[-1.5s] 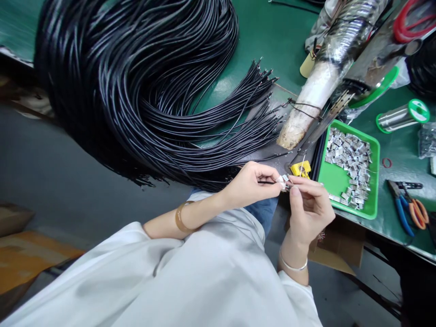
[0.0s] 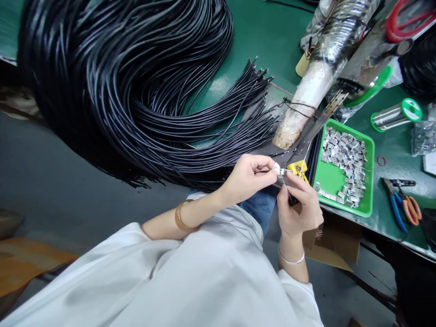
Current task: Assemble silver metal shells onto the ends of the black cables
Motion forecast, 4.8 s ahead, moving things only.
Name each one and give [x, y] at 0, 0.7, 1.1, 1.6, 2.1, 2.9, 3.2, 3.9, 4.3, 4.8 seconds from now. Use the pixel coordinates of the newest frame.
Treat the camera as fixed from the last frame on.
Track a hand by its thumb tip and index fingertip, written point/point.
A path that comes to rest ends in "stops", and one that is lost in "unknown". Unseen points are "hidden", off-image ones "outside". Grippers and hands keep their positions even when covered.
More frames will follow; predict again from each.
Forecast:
black cable: [263, 170] [265, 168] [263, 169] [266, 171] [266, 167] [265, 167] [268, 167] [274, 181] [263, 172] [264, 166]
silver metal shell: [284, 172] [287, 170] [285, 172] [285, 175] [289, 171] [288, 170] [289, 170] [290, 183] [288, 177] [288, 169]
thin solder wire: [283, 182] [285, 176] [286, 178] [295, 187] [305, 197] [287, 176] hidden hidden hidden [287, 174]
left hand: [281, 175]/[276, 180] [279, 172]/[277, 177] [280, 175]/[277, 179] [279, 180]/[276, 182] [279, 172]/[280, 175] [279, 172]/[279, 176] [279, 172]/[282, 174] [277, 186]/[282, 188] [282, 179]/[277, 183] [281, 170]/[273, 178]
right hand: [280, 184]/[284, 186] [284, 179]/[287, 182] [285, 181]/[287, 182] [286, 182]/[289, 183] [330, 198]/[346, 197] [284, 181]/[288, 184] [285, 177]/[287, 178] [295, 178]/[298, 182] [305, 185]/[311, 183] [285, 178]/[289, 178]

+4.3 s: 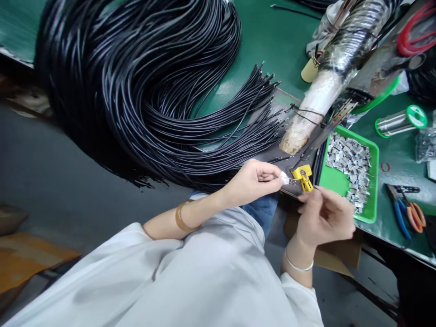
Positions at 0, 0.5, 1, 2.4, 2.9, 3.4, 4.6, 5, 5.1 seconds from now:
black cable: [268, 176] [270, 171] [269, 174] [269, 173] [269, 194] hidden hidden hidden hidden
silver metal shell: [294, 182] [294, 174] [290, 176] [296, 174] [289, 205] hidden hidden hidden hidden
thin solder wire: hidden [292, 179] hidden hidden [308, 187] hidden hidden hidden hidden
left hand: [288, 184]/[283, 188] [286, 175]/[279, 182] [285, 176]/[279, 182] [284, 176]/[281, 181] [282, 192]/[273, 198] [276, 178]/[278, 181] [273, 203]/[273, 202] [294, 241]/[278, 240] [292, 200]/[279, 201]
right hand: [311, 190]/[317, 189] [291, 182]/[295, 183] [289, 185]/[293, 189] [294, 181]/[298, 185] [316, 185]/[323, 189] unknown

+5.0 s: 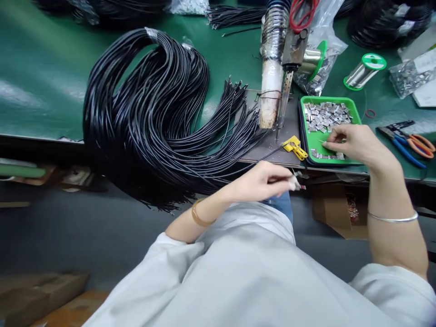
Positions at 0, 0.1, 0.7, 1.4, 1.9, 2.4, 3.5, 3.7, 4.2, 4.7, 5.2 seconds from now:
black cable: hidden [265, 158] [266, 155] [266, 161] [267, 158] [266, 159] [262, 153] [262, 152] [263, 148] stops
silver metal shell: hidden hidden [286, 150] [281, 151] [288, 145] [284, 150] [278, 148] [278, 147] [282, 142] stops
black cable: hidden [268, 152] [265, 151] [268, 157] [267, 155] [264, 155] [262, 148] [261, 147] stops
left hand: [294, 188]/[284, 195] [284, 161]/[277, 169] [280, 154]/[274, 161] [282, 158]/[274, 168] [282, 156]/[276, 163] [280, 159]/[272, 165] [278, 149]/[273, 157] [277, 148]/[272, 156] [275, 144]/[273, 151] [274, 148]/[271, 154] [275, 145]/[274, 150]
right hand: [326, 145]/[331, 145] [325, 147]/[332, 147] [290, 154]/[290, 154] [285, 157]/[284, 156] [297, 153]/[293, 150] [286, 160]/[285, 156] [283, 158]/[285, 157] [282, 160]/[283, 159] [283, 153]/[284, 152] [283, 155]/[285, 154] [282, 152]/[282, 150]

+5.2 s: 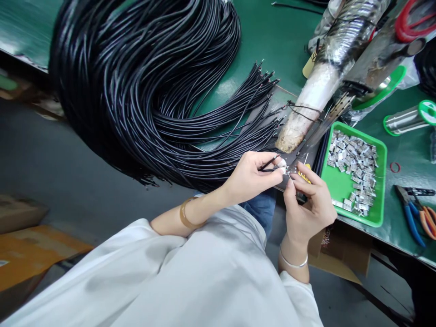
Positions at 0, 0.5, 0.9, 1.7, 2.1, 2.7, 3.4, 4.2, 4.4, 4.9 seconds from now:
black cable: [269, 170] [269, 171] [269, 172] [269, 173] [267, 176] [267, 169] [265, 172] [267, 174] [267, 175] [270, 183]
silver metal shell: [292, 170] [290, 172] [292, 172] [290, 175] [291, 176] [293, 168] [290, 172] [289, 174] [289, 177] [293, 184]
black cable: [268, 163] [268, 166] [267, 166] [267, 166] [267, 169] [268, 163] [266, 164] [266, 166] [267, 169] [270, 179]
thin solder wire: [290, 176] hidden hidden hidden [310, 187] [290, 177] [291, 182] [290, 182] [290, 181] [289, 178]
left hand: [284, 172]/[280, 177] [281, 174]/[276, 179] [281, 176]/[278, 179] [279, 178]/[276, 180] [280, 179]/[274, 184] [284, 172]/[279, 178] [279, 176]/[277, 180] [278, 177]/[276, 181] [279, 180]/[275, 184] [283, 188]/[279, 193]
right hand: [287, 182]/[290, 182] [288, 182]/[291, 182] [287, 182]/[291, 184] [293, 185]/[295, 186] [311, 190]/[319, 189] [288, 183]/[294, 185] [288, 186]/[292, 192] [287, 186]/[289, 189] [290, 187]/[293, 190] [299, 183]/[303, 186]

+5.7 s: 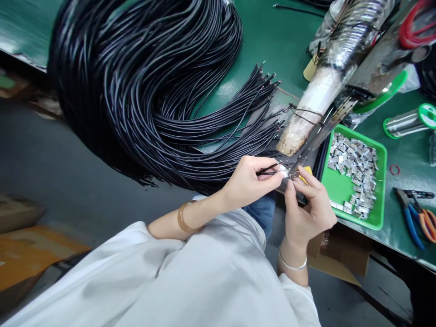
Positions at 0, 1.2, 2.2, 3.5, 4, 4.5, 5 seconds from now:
black cable: [267, 168] [268, 174] [272, 188] [269, 188] [281, 191] [269, 183] [273, 209]
thin solder wire: [290, 177] hidden hidden hidden hidden [323, 198] [331, 191]
left hand: [287, 175]/[283, 181] [282, 179]/[273, 188] [286, 195]/[278, 201] [279, 193]/[281, 197] [281, 190]/[276, 199] [281, 189]/[279, 191] [281, 215]/[279, 224]
right hand: [288, 182]/[291, 182] [296, 189]/[300, 190] unknown

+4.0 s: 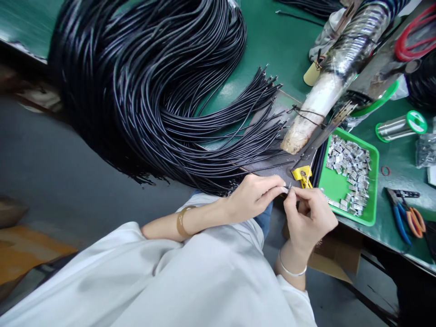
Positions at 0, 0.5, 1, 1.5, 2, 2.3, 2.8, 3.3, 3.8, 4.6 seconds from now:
black cable: [283, 188] [271, 181] [274, 206] [262, 176] [266, 173] [266, 173] [272, 177] [270, 174] [272, 172] [272, 170]
silver metal shell: hidden hidden hidden hidden hidden [328, 190] [332, 184] [292, 175] [295, 174] [296, 171]
thin solder wire: hidden [323, 195] [329, 189] hidden hidden hidden [328, 182] [295, 184] [293, 180] [292, 176]
left hand: [283, 187]/[278, 196] [284, 186]/[281, 188] [283, 211]/[280, 220] [279, 181]/[276, 181] [282, 177]/[278, 178] [282, 178]/[278, 179] [289, 186]/[284, 183] [288, 179]/[284, 181] [288, 180]/[288, 180] [287, 177]/[288, 178]
right hand: [292, 191]/[289, 193] [340, 202]/[359, 201] [332, 195]/[335, 198] [333, 185]/[340, 191] [328, 193]/[333, 199] [330, 190]/[337, 196] [329, 191]/[333, 188] [295, 190]/[297, 190] [291, 186]/[293, 187] [292, 182]/[292, 182]

